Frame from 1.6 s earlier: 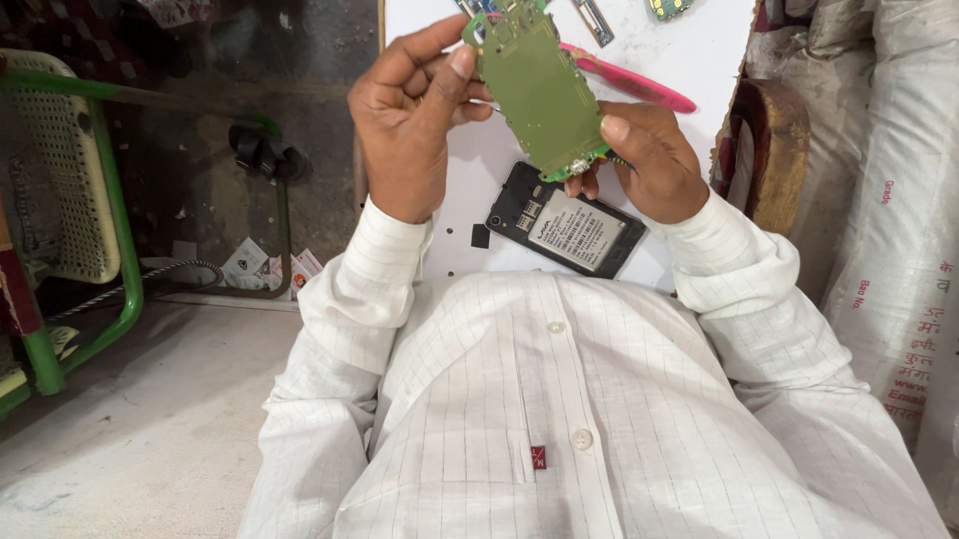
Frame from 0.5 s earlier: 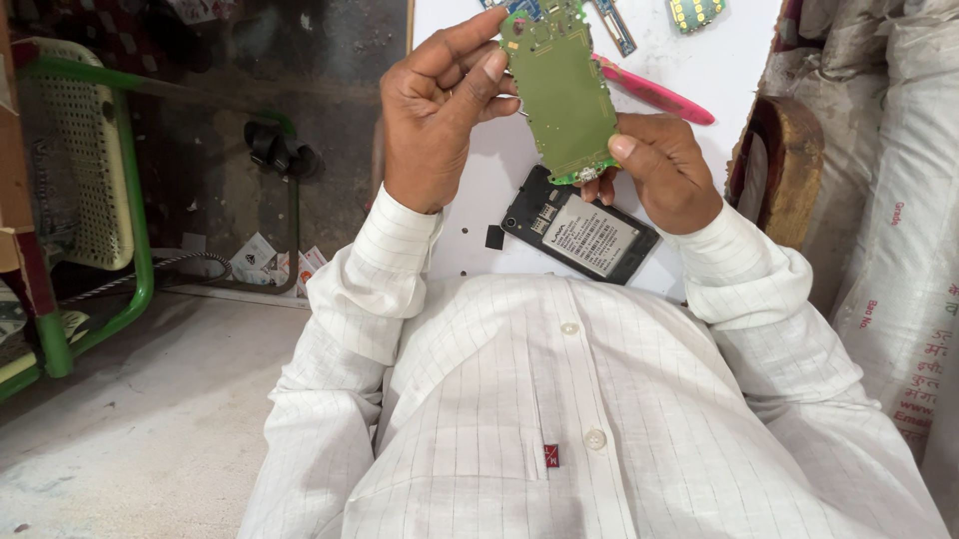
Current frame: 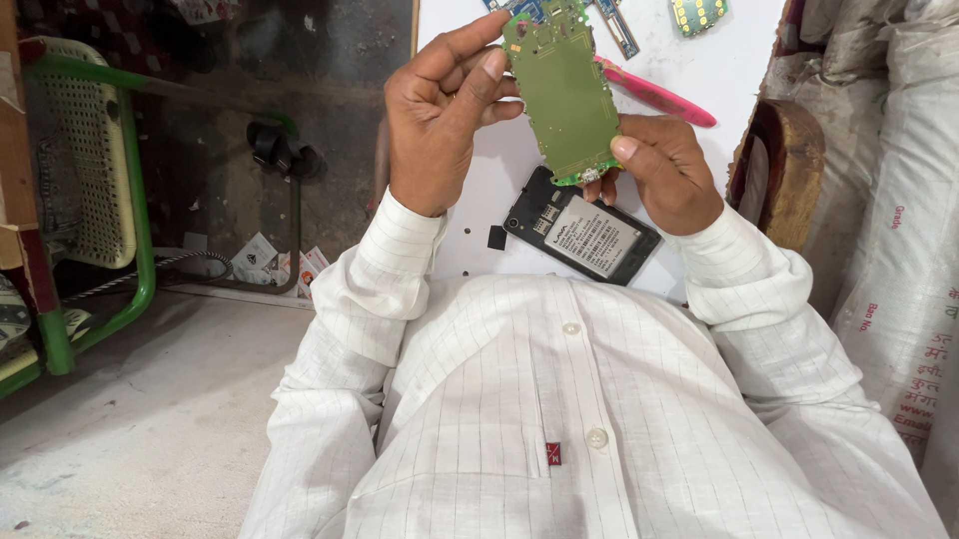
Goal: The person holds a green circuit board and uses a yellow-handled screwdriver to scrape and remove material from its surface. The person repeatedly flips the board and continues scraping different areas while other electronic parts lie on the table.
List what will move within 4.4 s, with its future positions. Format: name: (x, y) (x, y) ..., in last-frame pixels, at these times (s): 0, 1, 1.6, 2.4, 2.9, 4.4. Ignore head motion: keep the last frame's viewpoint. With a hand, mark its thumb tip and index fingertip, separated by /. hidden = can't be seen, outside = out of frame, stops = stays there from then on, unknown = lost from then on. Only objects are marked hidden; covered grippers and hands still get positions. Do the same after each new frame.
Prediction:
green circuit board: (562, 91) (561, 89) (546, 107) (560, 97) stops
left hand: (496, 64)/(503, 17) (496, 66)/(501, 15) (521, 39)/(524, 19) (533, 80)/(509, 9) (520, 103)/(511, 43) (519, 95)/(521, 47)
right hand: (624, 143)/(580, 165) (618, 144)/(576, 164) (601, 154)/(565, 164) (624, 140)/(585, 169) (614, 142)/(574, 155) (601, 147)/(591, 168)

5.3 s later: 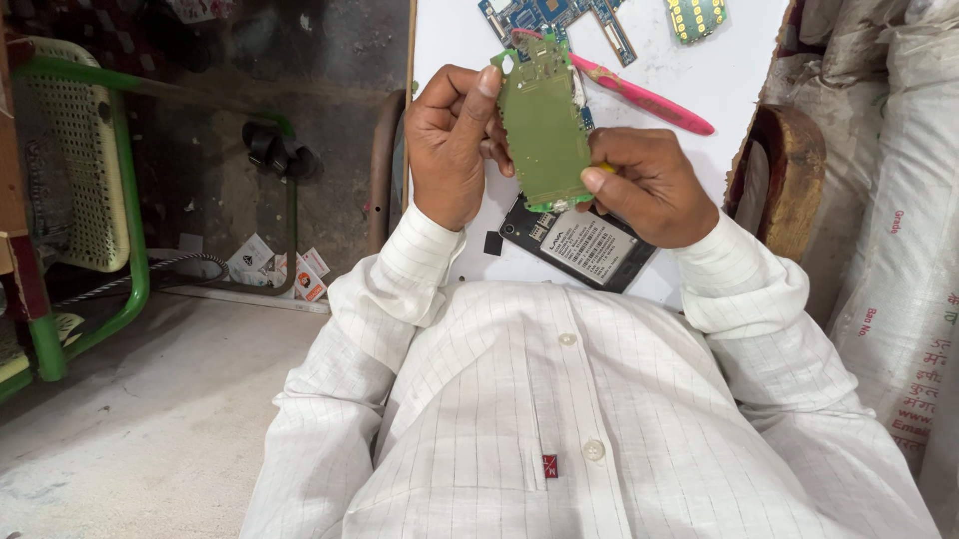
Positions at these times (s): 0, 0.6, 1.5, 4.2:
green circuit board: (544, 123) (546, 114) (547, 109) (610, 74)
left hand: (487, 78)/(498, 101) (485, 81)/(509, 80) (478, 90)/(505, 78) (238, 68)/outside
right hand: (591, 168)/(586, 186) (592, 157)/(590, 182) (594, 152)/(587, 178) (639, 109)/(616, 133)

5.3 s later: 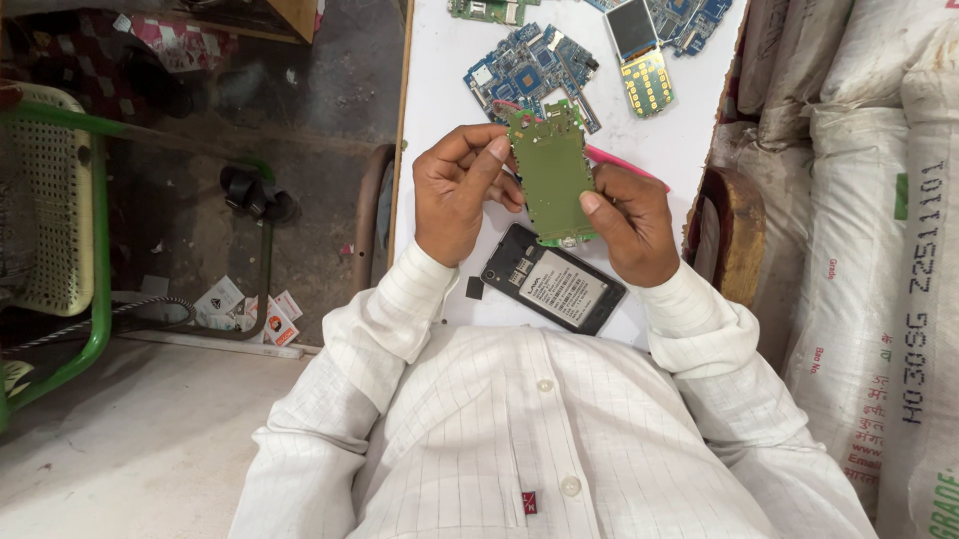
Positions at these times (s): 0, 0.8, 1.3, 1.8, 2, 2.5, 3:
right hand: (587, 196)/(600, 219) (590, 189)/(596, 212) (600, 179)/(591, 203) (595, 187)/(592, 209) (592, 190)/(592, 212) (589, 191)/(598, 217) (591, 196)/(579, 216)

